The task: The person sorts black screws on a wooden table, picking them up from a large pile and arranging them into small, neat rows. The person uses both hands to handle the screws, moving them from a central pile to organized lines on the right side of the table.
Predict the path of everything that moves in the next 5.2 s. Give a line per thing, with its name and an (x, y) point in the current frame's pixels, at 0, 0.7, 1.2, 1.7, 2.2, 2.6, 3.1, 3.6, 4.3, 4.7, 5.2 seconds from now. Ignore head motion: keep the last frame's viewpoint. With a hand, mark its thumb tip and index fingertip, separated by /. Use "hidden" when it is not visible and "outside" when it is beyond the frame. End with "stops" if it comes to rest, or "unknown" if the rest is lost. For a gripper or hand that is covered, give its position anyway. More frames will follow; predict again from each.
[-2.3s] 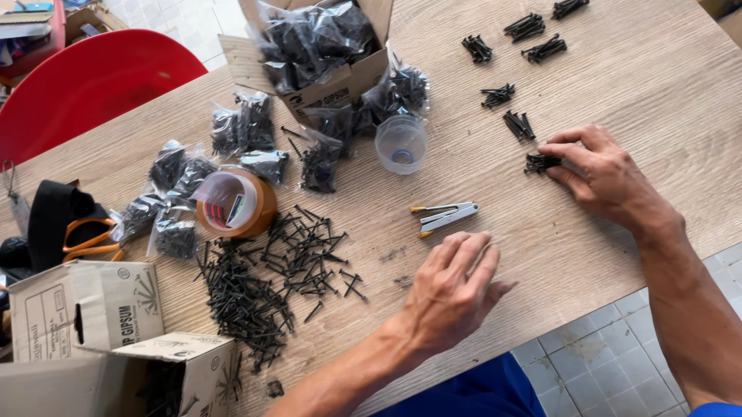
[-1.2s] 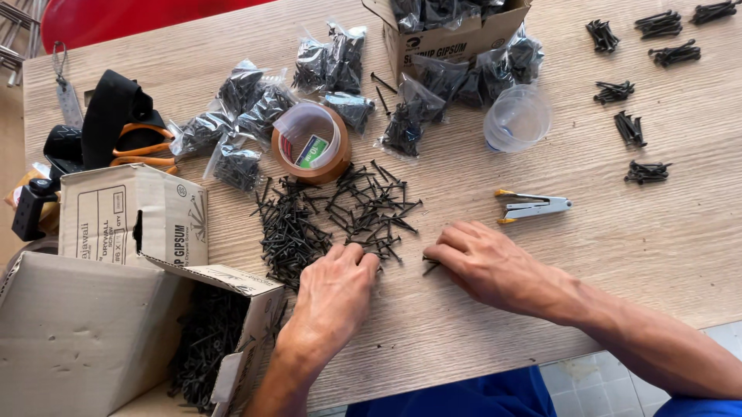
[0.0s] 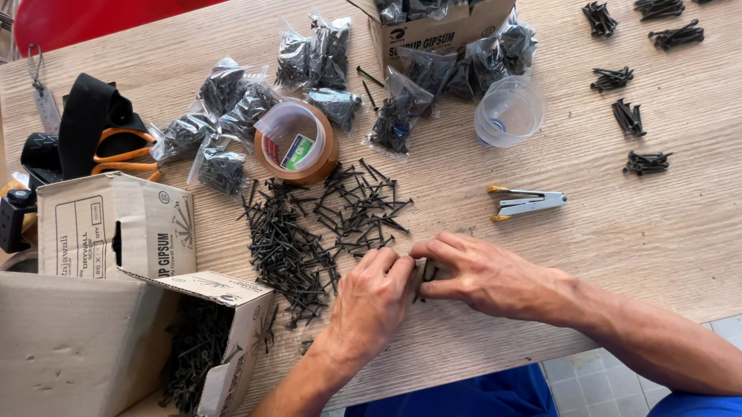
small bunch of black screws: (425, 277) (418, 286) (421, 283) (418, 283) (432, 287) (431, 287) (434, 293) (434, 294) (435, 295) (433, 293) (425, 276)
left hand: (414, 270)/(405, 274) (408, 301)/(411, 278) (398, 293)/(412, 278) (422, 293)/(406, 279) (412, 295)/(423, 289) (422, 293)/(424, 292) (430, 301)/(429, 300) (429, 302)/(429, 301) (428, 304)/(432, 298) (431, 301)/(431, 298) (428, 280)/(418, 250)
right hand: (433, 284)/(426, 290) (432, 279)/(415, 273) (433, 280)/(417, 267) (430, 283)/(411, 267) (401, 237)/(399, 211) (432, 234)/(429, 221) (436, 242)/(408, 230) (427, 243)/(409, 234) (435, 218)/(431, 216) (424, 244)/(418, 237) (429, 293)/(433, 278)

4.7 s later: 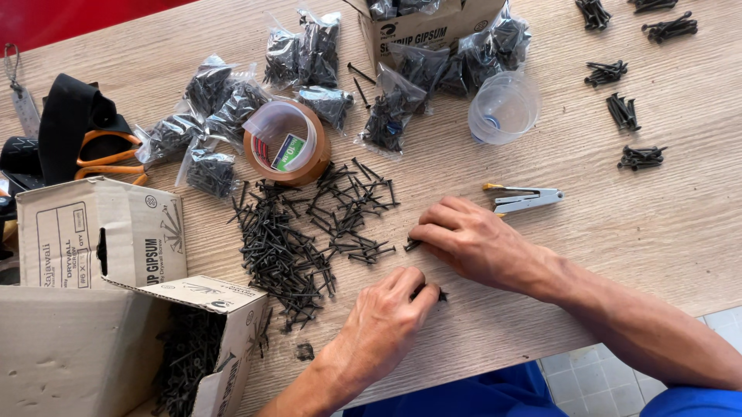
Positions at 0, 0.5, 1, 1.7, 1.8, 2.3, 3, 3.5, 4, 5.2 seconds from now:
small bunch of black screws: (429, 293) (420, 276) (486, 281) (658, 198) stops
left hand: (427, 301)/(427, 298) (423, 281)/(412, 250) (458, 323)/(457, 287) (635, 296)/(622, 247) (619, 298)/(611, 252) (383, 222)/(384, 206) (391, 243)/(389, 237) (415, 266)/(411, 243) (411, 261)/(424, 241) (419, 266)/(431, 250)
right hand: (419, 244)/(413, 237) (425, 293)/(429, 278) (489, 295)/(489, 287) (639, 207)/(663, 202) (640, 207)/(671, 200) (459, 242)/(455, 234) (422, 233)/(423, 227) (441, 240)/(430, 227) (452, 258)/(450, 257) (426, 200)/(412, 198)

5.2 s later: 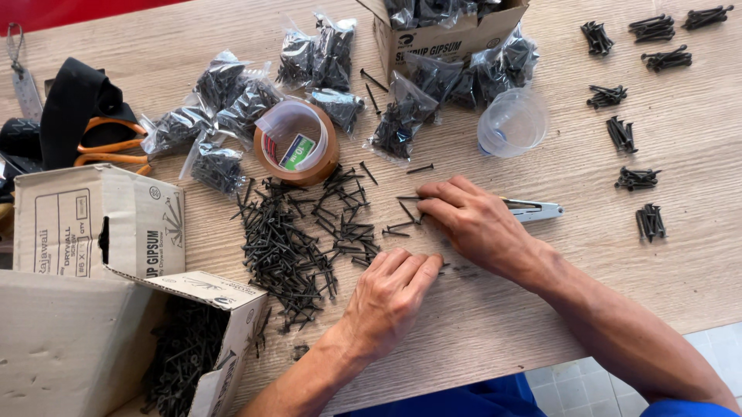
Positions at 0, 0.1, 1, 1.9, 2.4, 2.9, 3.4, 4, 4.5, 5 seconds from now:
small bunch of black screws: (438, 269) (438, 269) (434, 267) (461, 303) (462, 305) (461, 306) (459, 306) (455, 300) (446, 277) (510, 292)
left hand: (425, 274)/(438, 258) (425, 272)/(437, 258) (419, 267)/(425, 261) (451, 300)/(451, 302) (450, 298)/(450, 304) (450, 300)/(451, 304) (444, 300)/(448, 304) (445, 294)/(447, 296) (438, 278)/(435, 262) (492, 309)/(498, 290)
right hand: (433, 209)/(419, 205) (430, 210)/(423, 211) (437, 267)/(422, 258) (415, 200)/(411, 191) (431, 205)/(417, 174) (410, 201)/(406, 190) (410, 167)/(407, 168) (430, 207)/(417, 197) (446, 288)/(440, 264) (514, 300)/(495, 282)

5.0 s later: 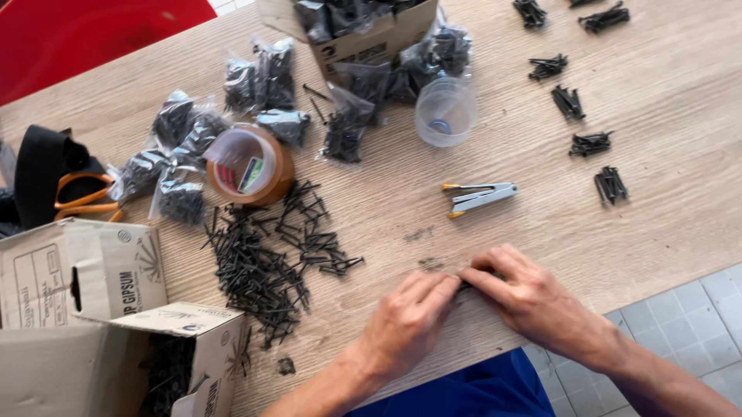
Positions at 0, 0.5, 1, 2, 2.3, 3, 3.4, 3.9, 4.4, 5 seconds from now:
small bunch of black screws: (466, 279) (633, 238) (640, 230) (637, 234) (637, 234) (641, 240) (640, 232) stops
single black screw: hidden hidden hidden (489, 291) (508, 297) hidden hidden hidden (636, 268) (636, 268)
left hand: (454, 297)/(459, 278) (603, 292)/(612, 260) (612, 290)/(613, 254) (408, 288)/(397, 269) (408, 290)/(400, 275) (410, 282)/(406, 270) (409, 281)/(403, 269) (404, 285)/(397, 273) (278, 253)/(267, 242) (313, 258)/(302, 244)
right hand: (482, 285)/(461, 270) (638, 248)/(618, 231) (639, 242)/(622, 220) (494, 293)/(498, 288) (516, 294)/(522, 296) (644, 256)/(649, 228) (642, 244)/(634, 215) (658, 249)/(640, 210) (431, 282)/(405, 277) (366, 300)/(362, 260)

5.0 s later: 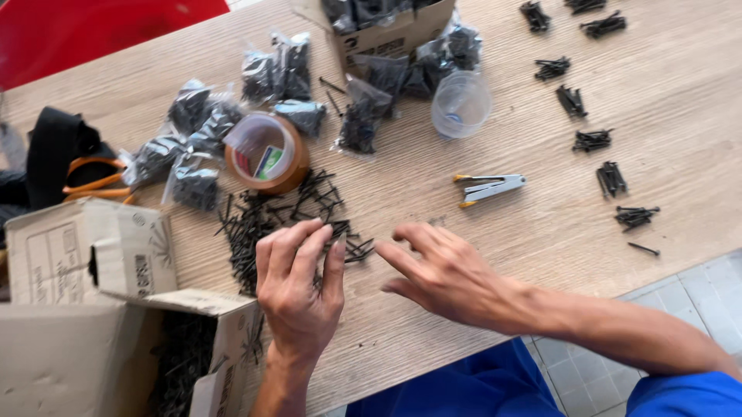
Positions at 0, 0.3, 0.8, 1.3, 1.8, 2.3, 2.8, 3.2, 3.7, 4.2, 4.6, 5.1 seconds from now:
single black screw: (643, 248) (651, 243) (668, 216) (668, 212) hidden hidden hidden hidden hidden hidden hidden hidden
small bunch of black screws: hidden hidden hidden hidden hidden (394, 245) (399, 243) (400, 248) (397, 258) (403, 271) (403, 269) (404, 276)
left hand: (339, 240)/(328, 226) (371, 253)/(361, 239) (368, 244)/(363, 233) (367, 244)/(359, 232) (324, 232)/(331, 223) (373, 255)/(377, 240) (369, 251)/(379, 227) (374, 247)/(381, 223) (387, 258)/(395, 238) (385, 270)/(388, 273) (387, 270)/(391, 269) (388, 277)/(390, 277)
right hand: (382, 286)/(380, 247) (627, 251)/(635, 232) (656, 225)/(660, 219) (665, 217)/(667, 204) (392, 261)/(389, 256) (411, 242)/(412, 235) (413, 238)/(420, 236) (414, 247)/(419, 244) (412, 259)/(412, 253) (434, 242)/(429, 240) (426, 255)/(428, 247) (432, 241)/(419, 226)

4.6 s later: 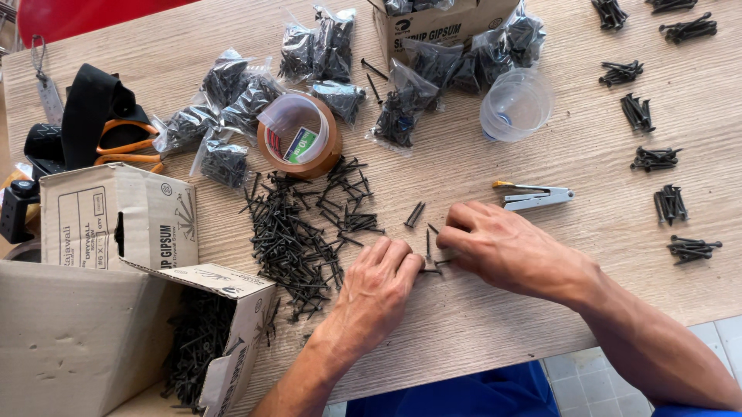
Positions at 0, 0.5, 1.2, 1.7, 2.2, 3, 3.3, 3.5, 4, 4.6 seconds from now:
left hand: (411, 269)/(415, 268) (411, 276)/(413, 276) (406, 270)/(413, 263) (420, 273)/(415, 273) (422, 275)/(413, 282) (424, 277)/(414, 276) (424, 277)/(414, 278) (418, 272)/(414, 278) (424, 277)/(415, 277) (416, 273)/(412, 281)
right hand: (452, 258)/(456, 250) (460, 244)/(449, 226) (429, 249)/(420, 236) (428, 220)/(410, 206) (389, 208)/(378, 199) (395, 180)/(403, 172) (386, 177)/(382, 167) (379, 200)/(385, 179) (393, 187)/(399, 184) (403, 201)/(406, 196)

